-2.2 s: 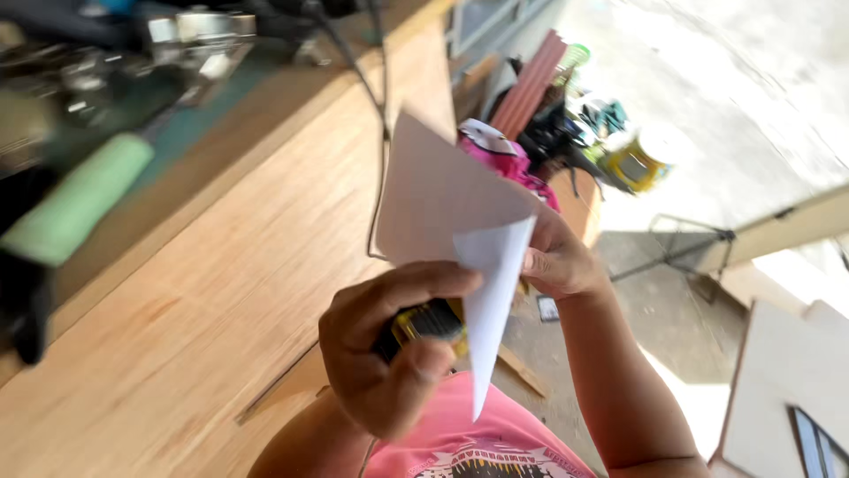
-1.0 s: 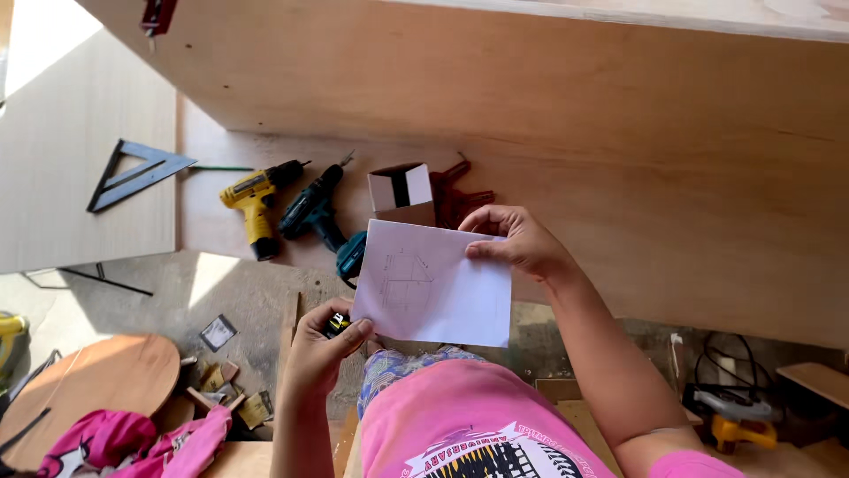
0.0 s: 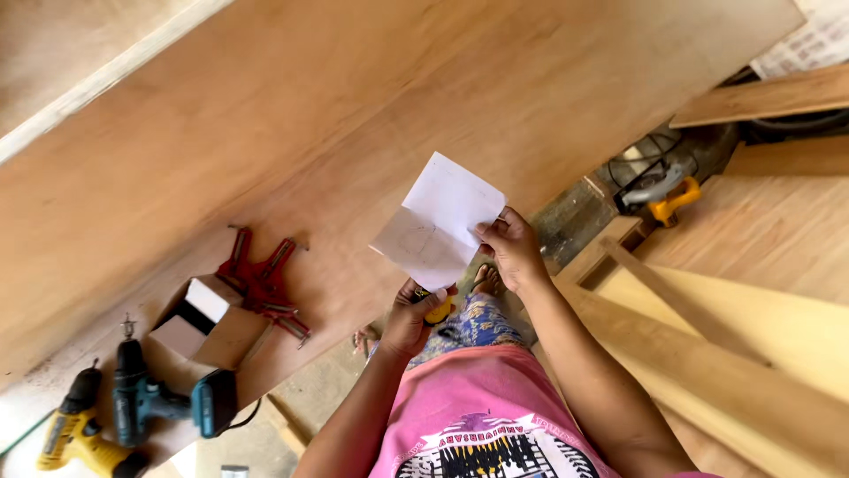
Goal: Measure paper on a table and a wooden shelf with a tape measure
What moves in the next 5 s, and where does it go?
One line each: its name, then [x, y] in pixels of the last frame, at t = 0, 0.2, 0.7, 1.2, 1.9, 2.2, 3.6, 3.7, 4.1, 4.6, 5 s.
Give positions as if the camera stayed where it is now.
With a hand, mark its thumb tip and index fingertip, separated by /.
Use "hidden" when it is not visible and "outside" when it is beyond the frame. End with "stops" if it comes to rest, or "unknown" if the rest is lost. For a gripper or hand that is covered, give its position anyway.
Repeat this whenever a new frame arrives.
folded white paper with sketch: [439, 223] [481, 183] [492, 146] [482, 138] stops
yellow and black tape measure: [430, 303] [472, 267] [508, 212] [486, 218] [572, 145] [586, 110] outside outside outside [771, 52] [708, 98]
left hand: [444, 290]/[437, 278] [489, 250]/[481, 240] [535, 185]/[529, 189] [508, 216]/[497, 213] [548, 144]/[552, 147] [564, 111]/[559, 115] outside outside outside outside [650, 118]/[649, 130]
right hand: [472, 227]/[481, 210] [514, 180]/[522, 168] [519, 126]/[519, 107] [510, 111]/[516, 87] [575, 152]/[556, 127] [586, 120]/[569, 93] [826, 38]/[814, 38] [831, 23]/[819, 30] outside [727, 81]/[713, 86] [691, 119]/[684, 124]

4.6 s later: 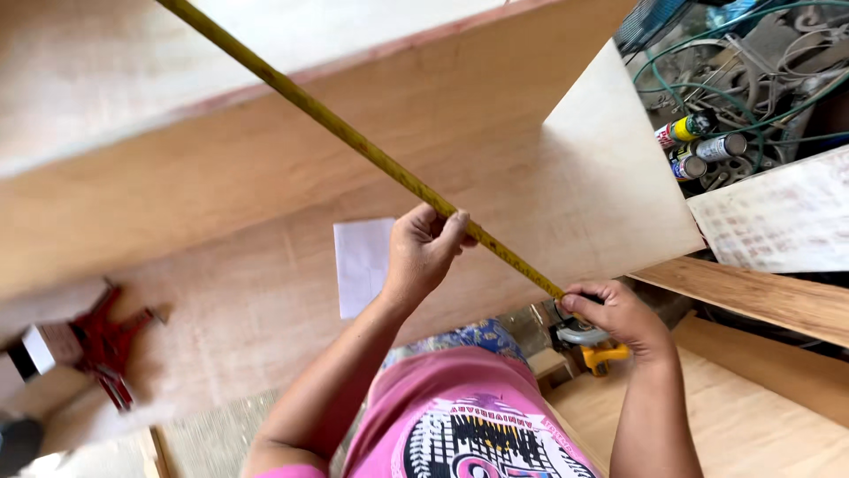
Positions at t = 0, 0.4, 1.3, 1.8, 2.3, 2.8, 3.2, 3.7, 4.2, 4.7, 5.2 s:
yellow and black tape measure: [581, 304] [578, 300] [609, 275] [594, 297] [584, 312] [578, 317] [576, 322] [575, 327] [579, 329] [584, 335] [611, 349]
left hand: [460, 209]/[463, 221] [510, 305]/[511, 314] [394, 320]/[374, 295] [392, 317]/[368, 290] [386, 311]/[359, 289] stops
right hand: [571, 301]/[560, 300] [570, 309]/[566, 311] [595, 282]/[594, 283] [578, 304]/[579, 304] [567, 315]/[567, 310] [560, 321]/[562, 317] [561, 324]/[561, 322] [558, 330]/[559, 327] [564, 333]/[564, 329] [568, 337]/[568, 333] [592, 351]/[594, 347]

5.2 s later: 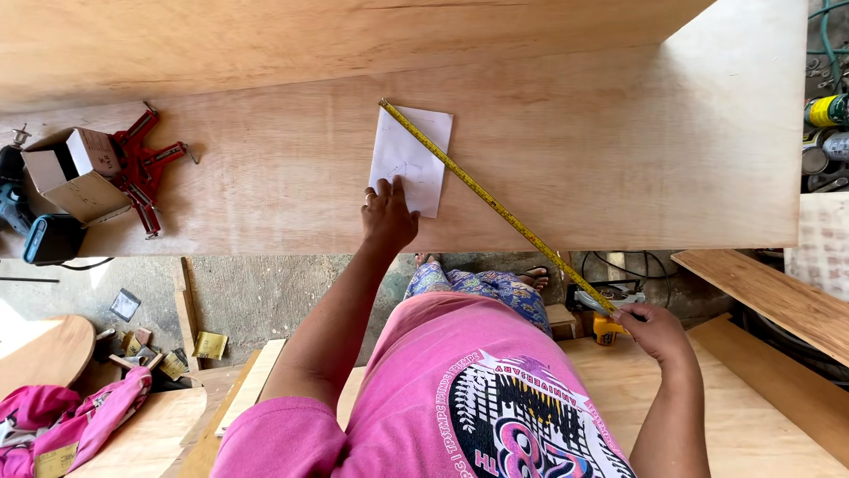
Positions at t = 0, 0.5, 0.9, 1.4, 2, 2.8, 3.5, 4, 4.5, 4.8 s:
yellow and black tape measure: [635, 317] [764, 385] [806, 346] [823, 277] outside outside outside outside outside outside
left hand: [417, 216]/[394, 180] [646, 273]/[633, 236] outside/[838, 259] [831, 207]/[813, 213] [828, 160]/[817, 167] outside [821, 96]/[829, 106] outside outside outside
right hand: [615, 313]/[618, 310] [738, 368]/[726, 372] [765, 317]/[765, 314] [819, 248]/[815, 255] [821, 208]/[828, 213] outside [829, 137]/outside outside outside outside

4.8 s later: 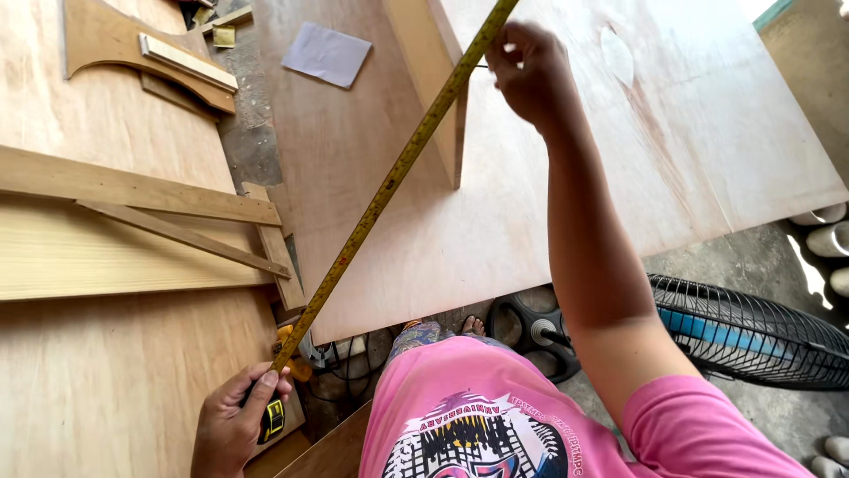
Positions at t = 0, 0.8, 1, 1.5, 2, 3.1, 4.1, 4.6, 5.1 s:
yellow and black tape measure: [269, 420] [316, 372] [323, 356] [338, 329] [358, 355] [409, 341] [403, 312] [398, 287] [435, 262]
black power cord with white socket: [482, 66] [543, 90] [606, 109] [383, 273] [346, 127] [411, 81] stops
left hand: [274, 378]/[290, 374] [313, 331]/[329, 330] [316, 308]/[332, 307] [321, 285]/[336, 285] [331, 337]/[342, 331] [427, 322]/[426, 322] [421, 272]/[417, 287] [402, 250]/[407, 266] [441, 225]/[447, 237]
right hand: [490, 52]/[490, 68] outside/[579, 4] outside/[599, 11] [420, 127]/[422, 115] [419, 226]/[414, 214] [561, 154]/[548, 159] [520, 125]/[509, 133] [539, 28]/[530, 37] [520, 50]/[512, 54]

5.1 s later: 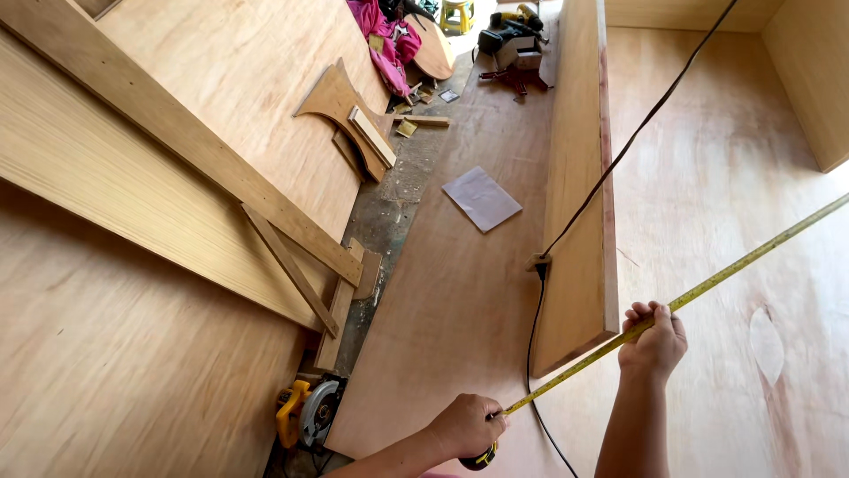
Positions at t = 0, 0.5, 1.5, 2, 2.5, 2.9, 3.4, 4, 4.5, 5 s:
yellow and black tape measure: [480, 451] [483, 455] [499, 446] [498, 435] [515, 415] [495, 432] [484, 425] [498, 421] [500, 423] [505, 422]
left hand: [505, 418]/[505, 434] [508, 423]/[500, 448] [515, 415]/[496, 427] [508, 404]/[498, 420] [528, 394]/[516, 411] [513, 405]/[495, 420] [504, 401]/[489, 415] [516, 397]/[502, 415] [513, 398]/[501, 413] [518, 393]/[505, 409]
right hand: [661, 305]/[652, 305] [702, 279]/[691, 279] [661, 321]/[651, 316] [613, 336]/[613, 339] [606, 340]/[615, 340] [631, 330]/[639, 333] [616, 326]/[627, 330] [620, 326]/[631, 327] [610, 330]/[624, 329] [608, 339]/[617, 333]

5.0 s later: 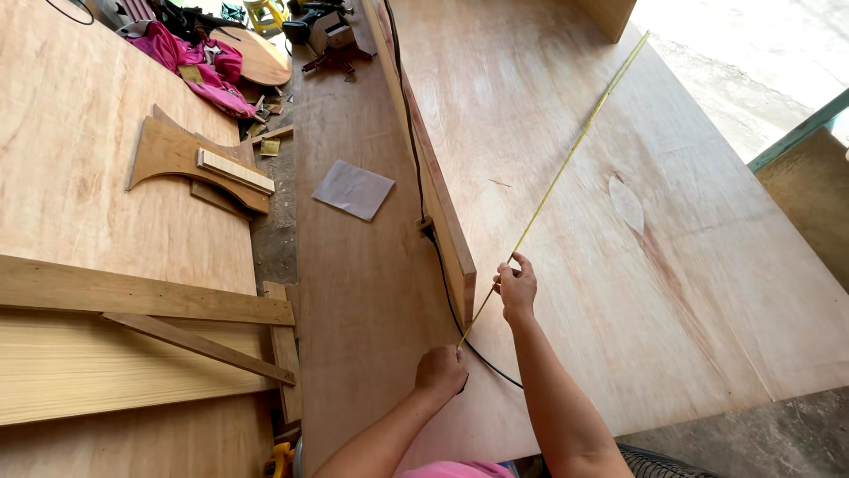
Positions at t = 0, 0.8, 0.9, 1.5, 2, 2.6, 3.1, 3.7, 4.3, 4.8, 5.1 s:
yellow and black tape measure: [456, 381] [471, 375] [468, 376] [448, 417] [446, 421] [448, 413] [444, 421] [442, 420] [447, 410] [451, 405] [453, 403]
left hand: [457, 350]/[453, 370] [473, 350]/[471, 364] [474, 356]/[471, 369] [453, 386]/[449, 401] [451, 393]/[449, 406] [451, 383]/[446, 399] [450, 389]/[447, 404] [448, 387]/[443, 403] [451, 378]/[444, 396] [455, 372]/[446, 392] [456, 369]/[450, 390]
right hand: [505, 264]/[511, 254] [531, 255]/[542, 235] [542, 248]/[551, 231] [543, 253]/[557, 234] [532, 254]/[552, 235] [534, 240]/[554, 219] [527, 248]/[545, 227] [521, 255]/[538, 234] [510, 261]/[528, 241] [502, 268]/[520, 253] [502, 274]/[517, 255]

